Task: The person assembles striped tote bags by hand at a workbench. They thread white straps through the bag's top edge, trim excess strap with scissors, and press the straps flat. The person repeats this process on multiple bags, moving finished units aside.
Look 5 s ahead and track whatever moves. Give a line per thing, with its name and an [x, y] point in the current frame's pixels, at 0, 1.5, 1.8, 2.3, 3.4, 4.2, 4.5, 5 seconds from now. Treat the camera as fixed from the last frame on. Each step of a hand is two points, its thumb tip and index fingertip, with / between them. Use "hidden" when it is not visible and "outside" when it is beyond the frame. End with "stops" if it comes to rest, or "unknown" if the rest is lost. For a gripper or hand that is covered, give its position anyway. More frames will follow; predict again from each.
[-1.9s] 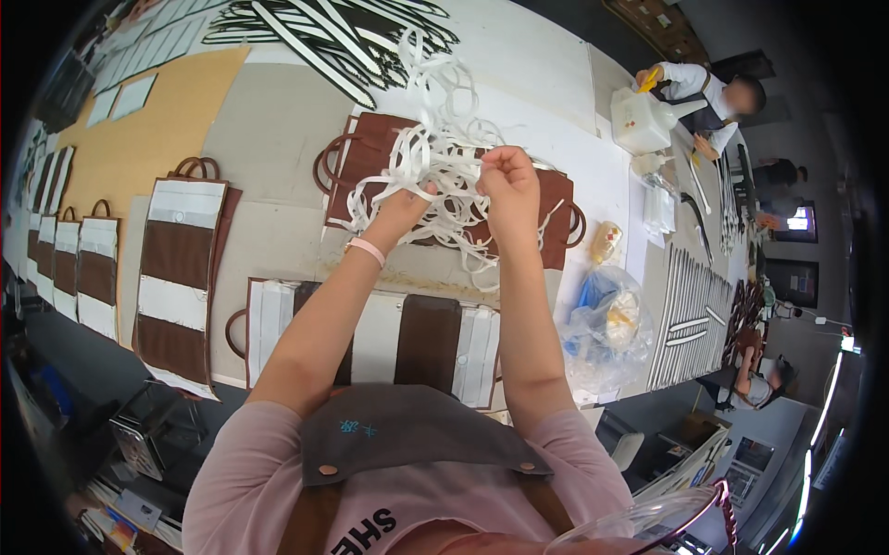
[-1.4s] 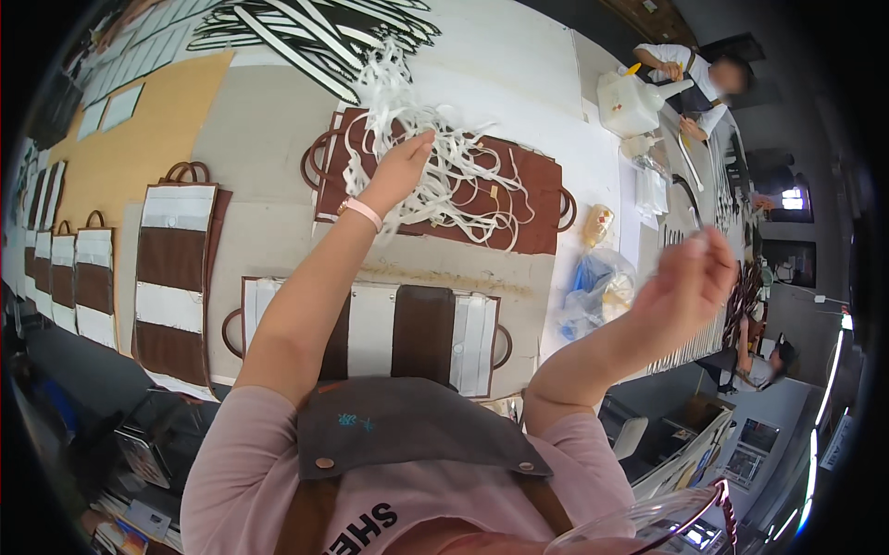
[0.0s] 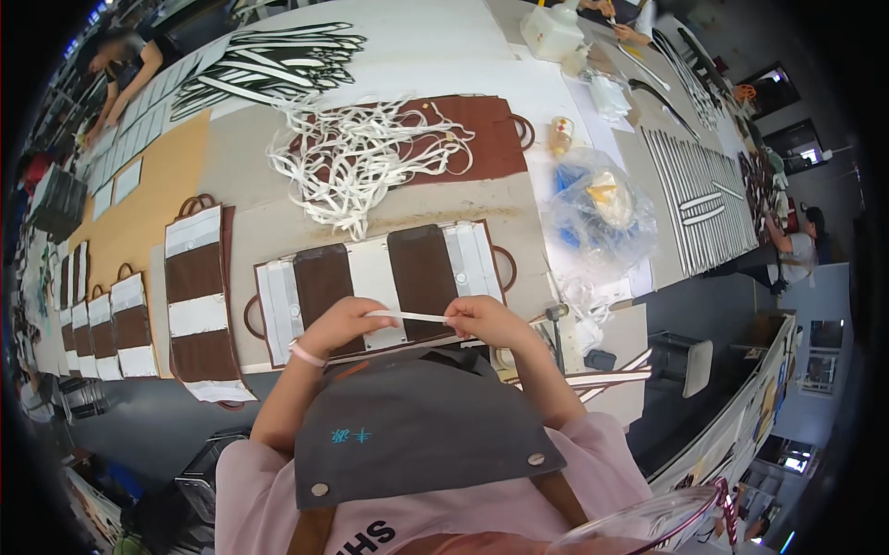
single white strap: [413, 316] [290, 243] [301, 243] [308, 242] [308, 242] [351, 287] [381, 290] [406, 305]
left hand: [389, 322]/[392, 327] [280, 288]/[277, 281] [275, 273]/[274, 262] [278, 270]/[276, 266] [288, 271]/[286, 267] [297, 306]/[290, 300] [309, 314]/[306, 309] [302, 310]/[299, 298]
right hand: [449, 322]/[450, 325] [309, 281]/[311, 281] [310, 288]/[302, 282] [312, 293]/[304, 288] [323, 290]/[317, 286] [346, 338]/[346, 341] [363, 310]/[359, 295] [559, 338]/[558, 338]

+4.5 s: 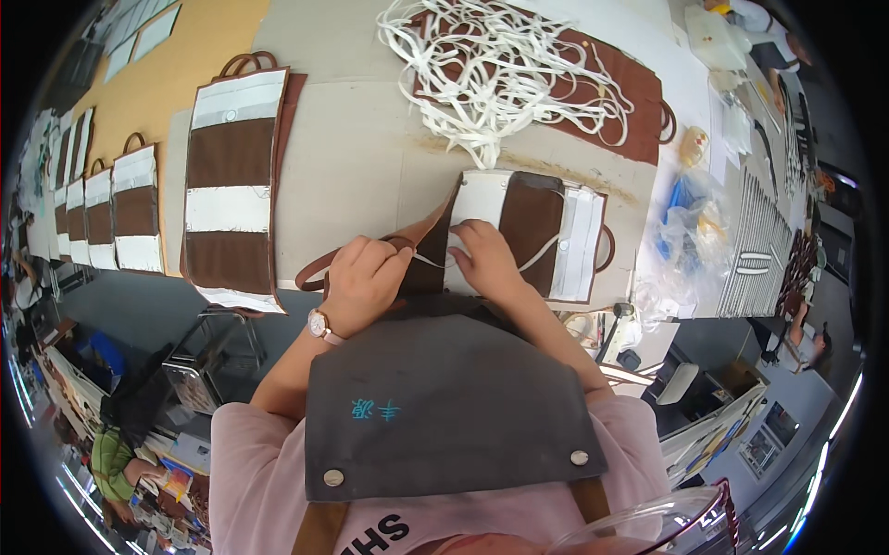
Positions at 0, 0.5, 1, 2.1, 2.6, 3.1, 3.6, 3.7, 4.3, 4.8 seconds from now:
single white strap: [522, 269] [531, 288] stops
brown and white striped bag panel: [469, 232] [500, 244] [512, 256] [488, 242] [488, 241] [488, 245] [489, 249] stops
small metal thread snips: hidden [597, 320] [594, 317] [474, 276] [473, 276] [472, 287] [487, 290] [482, 283] [449, 273] [450, 271]
left hand: [404, 256]/[405, 254] [388, 241]/[389, 227] [403, 249]/[411, 238] [445, 282]/[457, 279] [440, 282]/[452, 278] [444, 291]/[448, 289] [453, 296]/[458, 297] [449, 283]/[453, 282] [409, 254]/[411, 248] [407, 245]/[410, 237]
right hand: [454, 250]/[455, 231] [607, 324]/[606, 323] [591, 327]/[591, 327] [481, 285]/[489, 294] [479, 276]/[478, 298] [481, 295]/[489, 303] [483, 306]/[506, 304] [479, 298]/[501, 296] [461, 273]/[461, 303] [458, 256]/[454, 297]

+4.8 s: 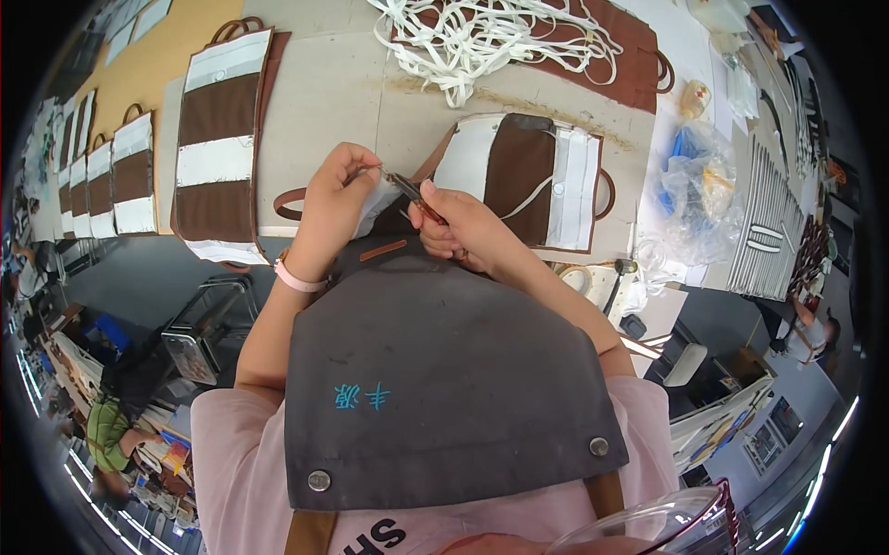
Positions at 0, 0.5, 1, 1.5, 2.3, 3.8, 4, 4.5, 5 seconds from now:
small metal thread snips: [415, 196] [410, 188] [410, 187] [417, 192] [409, 187] [442, 229] [439, 228] [440, 219] [436, 214]
left hand: [373, 172]/[376, 164] [371, 167]/[373, 158] [376, 166]/[377, 158] [377, 170]/[379, 163] [378, 171]/[381, 163] [409, 215]/[408, 218] [411, 217]/[409, 222] [410, 217]/[406, 203] [407, 205]/[404, 196]
right hand: [424, 178]/[421, 224] [415, 181]/[412, 218] [416, 181]/[415, 215] [426, 182]/[421, 221] [418, 182]/[419, 219] [445, 237]/[458, 253] [441, 236]/[457, 255] [446, 212]/[452, 251] [442, 212]/[446, 246]

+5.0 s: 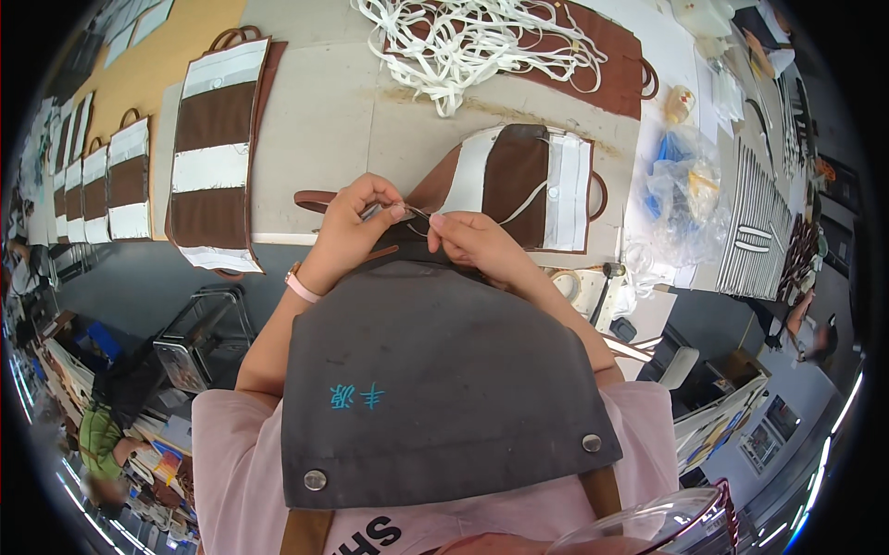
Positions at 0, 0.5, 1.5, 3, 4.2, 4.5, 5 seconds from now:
small metal thread snips: [426, 218] [428, 219] [463, 252] [460, 254] [461, 250] [458, 246] [455, 242]
left hand: [399, 209]/[396, 200] [398, 214]/[400, 211] [428, 255]/[433, 253] [430, 259]/[433, 256] [422, 250]/[426, 250] stops
right hand: [433, 215]/[437, 249] [432, 222]/[440, 251] [460, 271]/[488, 269] [469, 271]/[486, 270] [461, 263]/[485, 266] [458, 257]/[483, 264] [452, 256]/[479, 261]

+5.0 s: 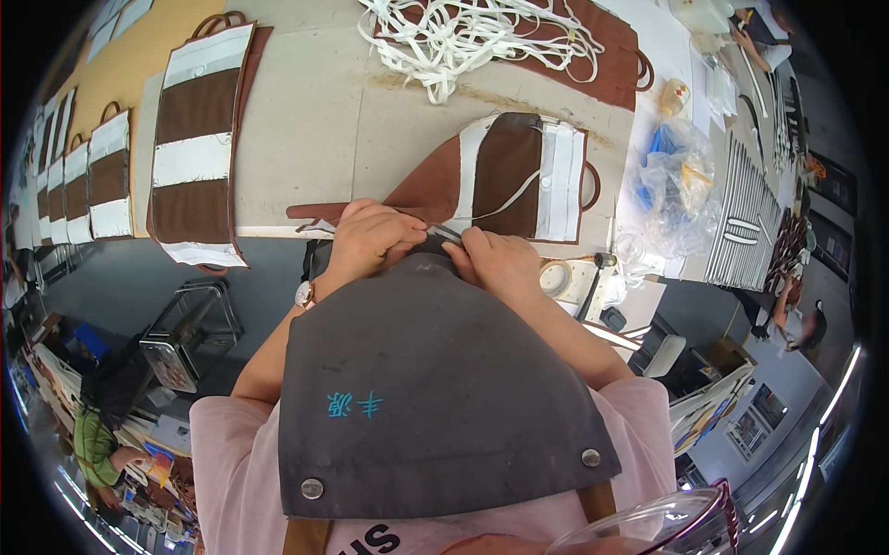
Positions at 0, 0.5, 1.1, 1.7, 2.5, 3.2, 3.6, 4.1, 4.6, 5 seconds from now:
brown and white striped bag panel: [461, 183] [461, 180] [461, 181] [459, 176] [447, 171] [417, 166] [423, 169] [414, 168] [417, 167] [420, 164]
small metal thread snips: [449, 234] [453, 228] [434, 226] [507, 230] hidden hidden hidden [574, 278] stops
left hand: [414, 239]/[417, 238] [408, 226]/[409, 225] [404, 227]/[402, 221] [390, 200]/[385, 195] [298, 153]/[288, 147] [288, 118]/[281, 102] [304, 113]/[307, 92] [326, 112]/[319, 102] [313, 107]/[311, 105] [352, 132]/[365, 102]
right hand: [445, 248]/[473, 253] [450, 241]/[472, 248] [435, 229]/[452, 249] [510, 230]/[500, 255] [577, 257]/[593, 248] [572, 179]/[572, 177] [545, 172]/[553, 161] [378, 151]/[382, 115] [397, 158]/[407, 118] [406, 155]/[416, 120]

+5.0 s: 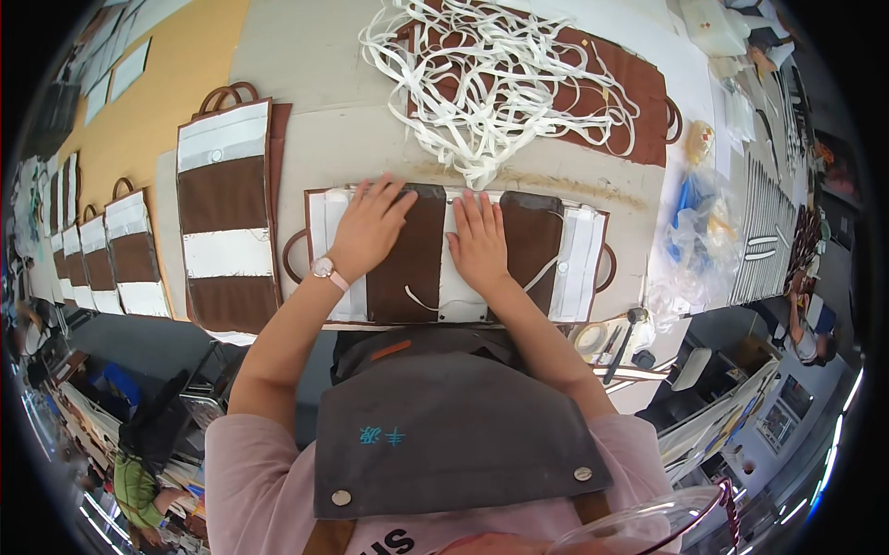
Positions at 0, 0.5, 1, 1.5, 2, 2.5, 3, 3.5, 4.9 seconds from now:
single white strap: [524, 290] [524, 290] [524, 290] [503, 314] [476, 326] [390, 259] [349, 190] [370, 180] [410, 185]
left hand: [394, 220]/[404, 189] [412, 242]/[414, 202] [413, 237]/[415, 197] [379, 235]/[370, 201] [403, 286]/[403, 286] [379, 256]/[376, 251] [330, 209]/[327, 204] [350, 231]/[350, 210] [360, 227]/[349, 198]
right hand: [449, 236]/[457, 201] [471, 201]/[473, 176] [456, 253]/[461, 216] [461, 305]/[463, 296] [455, 283]/[462, 280] [382, 254]/[382, 244] [367, 204]/[372, 207] [377, 196]/[381, 199] [368, 192]/[381, 200]

